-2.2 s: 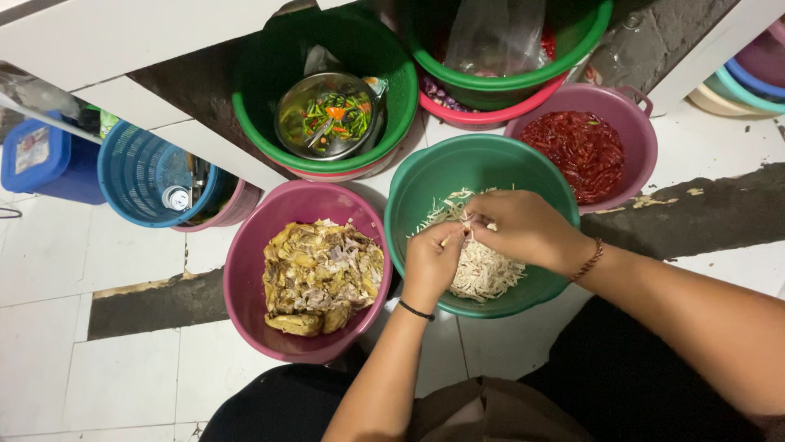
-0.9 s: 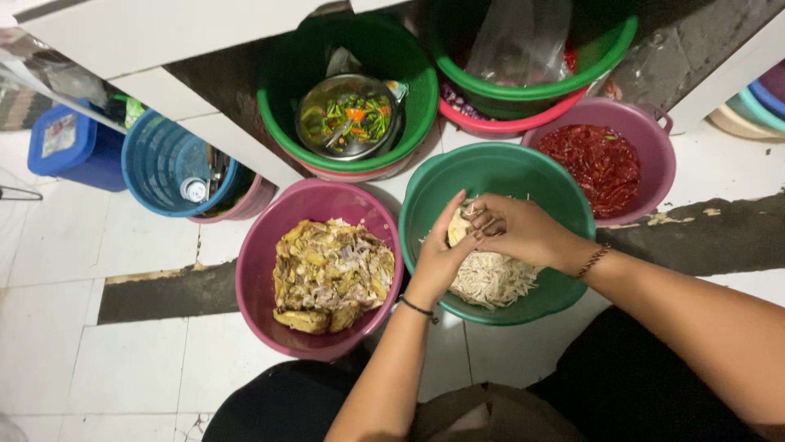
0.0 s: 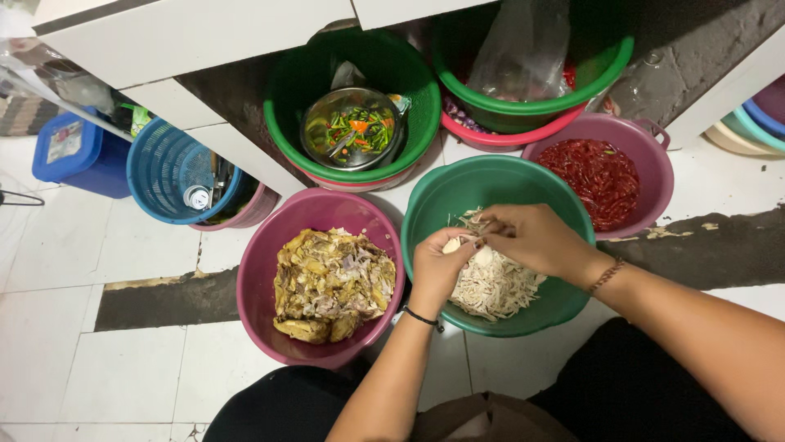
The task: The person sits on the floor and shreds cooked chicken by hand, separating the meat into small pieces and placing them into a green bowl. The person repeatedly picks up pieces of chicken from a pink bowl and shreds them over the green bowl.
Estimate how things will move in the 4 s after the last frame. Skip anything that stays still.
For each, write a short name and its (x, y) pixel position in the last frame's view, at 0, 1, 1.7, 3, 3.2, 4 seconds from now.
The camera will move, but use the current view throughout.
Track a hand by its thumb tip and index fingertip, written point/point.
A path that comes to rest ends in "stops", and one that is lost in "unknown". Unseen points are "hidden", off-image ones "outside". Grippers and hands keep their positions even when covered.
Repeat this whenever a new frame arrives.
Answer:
left hand: (477, 243)/(475, 236) (473, 240)/(474, 235) (461, 234)/(467, 234) (473, 243)/(478, 238) (478, 245)/(482, 238) (460, 240)/(467, 243)
right hand: (488, 240)/(481, 223) (487, 239)/(484, 224) (521, 213)/(518, 210) (489, 240)/(485, 224) (490, 237)/(487, 223) (479, 237)/(473, 222)

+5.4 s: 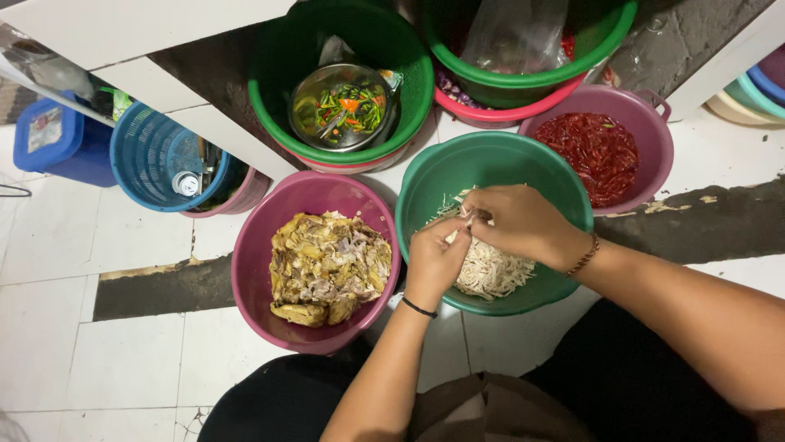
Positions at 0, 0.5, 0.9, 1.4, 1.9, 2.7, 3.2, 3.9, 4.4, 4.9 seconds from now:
piece of cooked chicken: (457, 230) (435, 219) (457, 227) (463, 230) (455, 225) (446, 233) (455, 236) (439, 227) (454, 217) (472, 214)
left hand: (466, 230)/(470, 221) (442, 217)/(447, 212) (463, 230)/(462, 224) (471, 232)/(470, 223) (461, 226)/(461, 221) (461, 231)/(465, 225) (466, 233)/(470, 224) (444, 234)/(443, 210) (461, 233)/(445, 194) (472, 234)/(454, 179)
right hand: (473, 222)/(468, 208) (517, 213)/(511, 211) (481, 230)/(480, 217) (483, 224)/(476, 205) (503, 214)/(498, 205) (495, 215)/(493, 202) (520, 206)/(509, 212) (516, 253)/(514, 251) (477, 225)/(476, 212) (488, 218)/(483, 194)

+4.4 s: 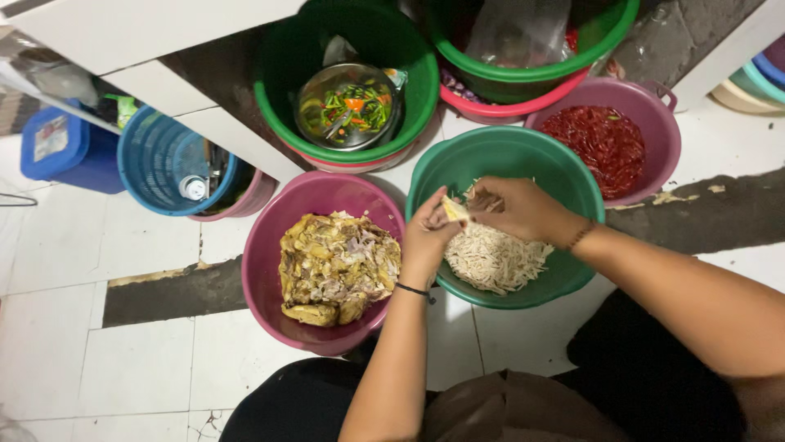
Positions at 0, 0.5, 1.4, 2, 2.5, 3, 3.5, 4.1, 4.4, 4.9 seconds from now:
piece of cooked chicken: (453, 211) (470, 207) (487, 214) (476, 215) (461, 211) (477, 213) (470, 216) (462, 213) (468, 212) (477, 215)
left hand: (461, 226)/(444, 188) (470, 227)/(451, 173) (478, 231)/(475, 186) (487, 220)/(486, 209) (464, 208)/(460, 195) (489, 221)/(489, 207) (483, 219)/(480, 207) (467, 212)/(462, 199) (475, 212)/(471, 198) (486, 223)/(479, 203)
right hand: (476, 218)/(475, 205) (486, 210)/(480, 186) (505, 216)/(495, 190) (501, 216)/(493, 190) (524, 178)/(523, 163) (501, 214)/(496, 192) (520, 206)/(507, 198) (524, 181)/(525, 168) (529, 191)/(522, 192) (495, 215)/(491, 197)

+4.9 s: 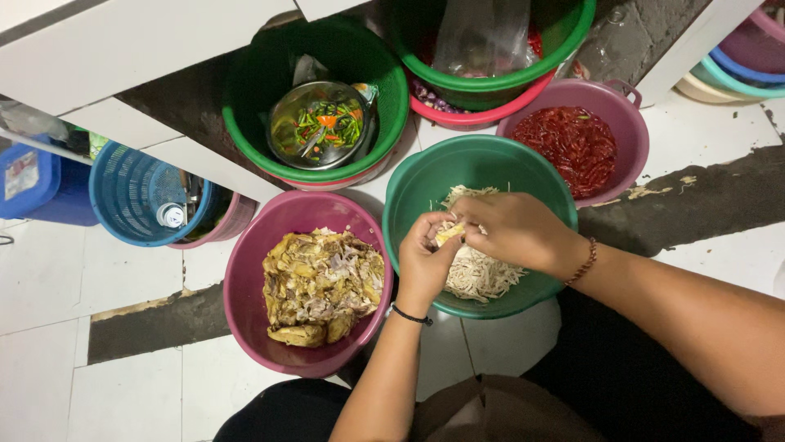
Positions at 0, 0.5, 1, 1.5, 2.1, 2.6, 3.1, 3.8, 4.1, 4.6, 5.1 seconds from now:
piece of cooked chicken: (450, 232) (434, 226) (441, 227) (427, 222) (451, 231) (445, 231) (452, 232) (449, 234) (455, 234) (425, 240) (459, 229)
left hand: (461, 238)/(453, 219) (433, 226)/(426, 209) (442, 226)/(433, 207) (429, 220)/(419, 203) (460, 242)/(407, 184) (454, 242)/(415, 185) (465, 242)/(449, 203) (460, 238)/(456, 230) (464, 239)/(459, 225) (423, 235)/(425, 206) (465, 237)/(464, 229)
right hand: (467, 232)/(462, 214) (490, 196)/(493, 186) (474, 233)/(460, 203) (496, 237)/(499, 237) (475, 225)/(469, 208) (495, 224)/(486, 216) (472, 228)/(468, 212) (474, 238)/(471, 222) (473, 229)/(468, 217) (493, 190)/(490, 183) (480, 229)/(473, 208)

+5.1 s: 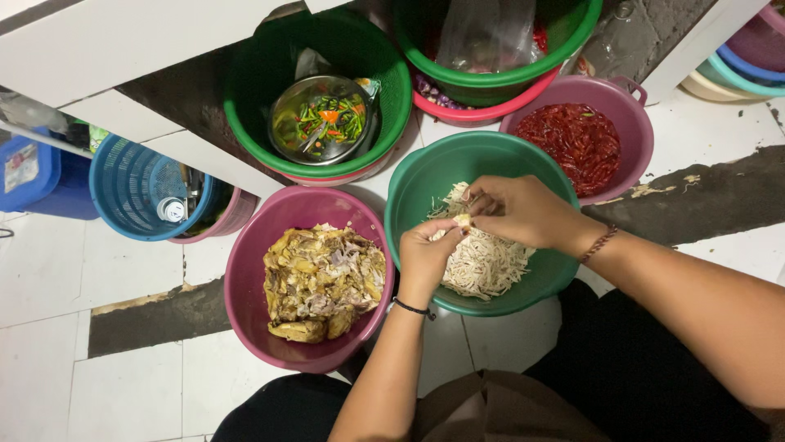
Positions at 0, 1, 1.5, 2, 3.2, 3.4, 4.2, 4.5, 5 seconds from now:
piece of cooked chicken: (457, 223) (456, 222) (431, 223) (453, 222) (448, 220) (451, 222) (447, 223) (436, 216) (450, 228)
left hand: (464, 231)/(462, 223) (466, 226)/(464, 218) (438, 221)/(439, 217) (462, 227)/(465, 215) (458, 224)/(458, 216) (461, 227)/(457, 220) (454, 226)/(458, 219) (442, 219)/(445, 212) (455, 231)/(456, 220)
right hand: (479, 223)/(471, 202) (477, 215)/(473, 200) (497, 200)/(495, 188) (473, 223)/(470, 209) (468, 227)/(456, 204) (468, 225)/(459, 204) (479, 217)/(475, 195) (505, 203)/(499, 196) (462, 225)/(456, 199)

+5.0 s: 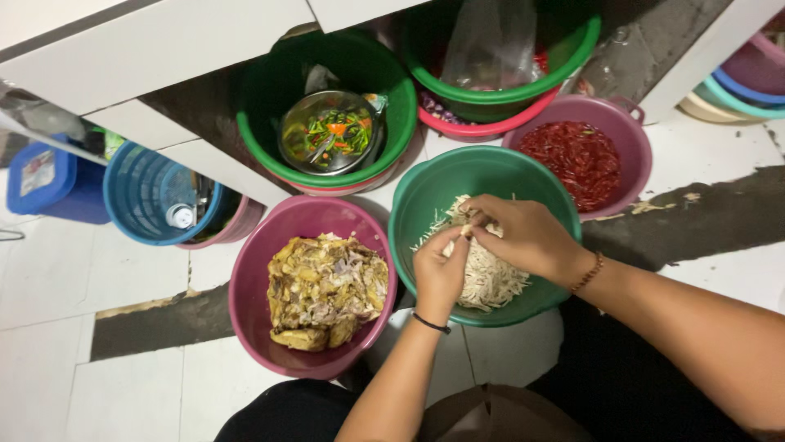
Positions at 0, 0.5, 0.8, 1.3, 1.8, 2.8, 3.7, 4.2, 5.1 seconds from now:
piece of cooked chicken: (461, 235) (444, 227) (455, 242) (457, 243) (444, 233) (439, 226) (446, 234) (461, 232) (446, 241)
left hand: (465, 238)/(467, 227) (443, 230)/(444, 219) (467, 238)/(468, 231) (466, 239)/(469, 231) (455, 229)/(457, 221) (428, 227)/(432, 221) (447, 233)/(449, 228) (459, 243)/(462, 234) (456, 239)/(457, 233)
right hand: (474, 232)/(468, 207) (520, 207)/(520, 199) (503, 234)/(496, 224) (492, 230)/(487, 214) (496, 218)/(493, 210) (499, 214)/(501, 211) (476, 246)/(479, 238) (471, 233)/(465, 214) (490, 232)/(482, 226)

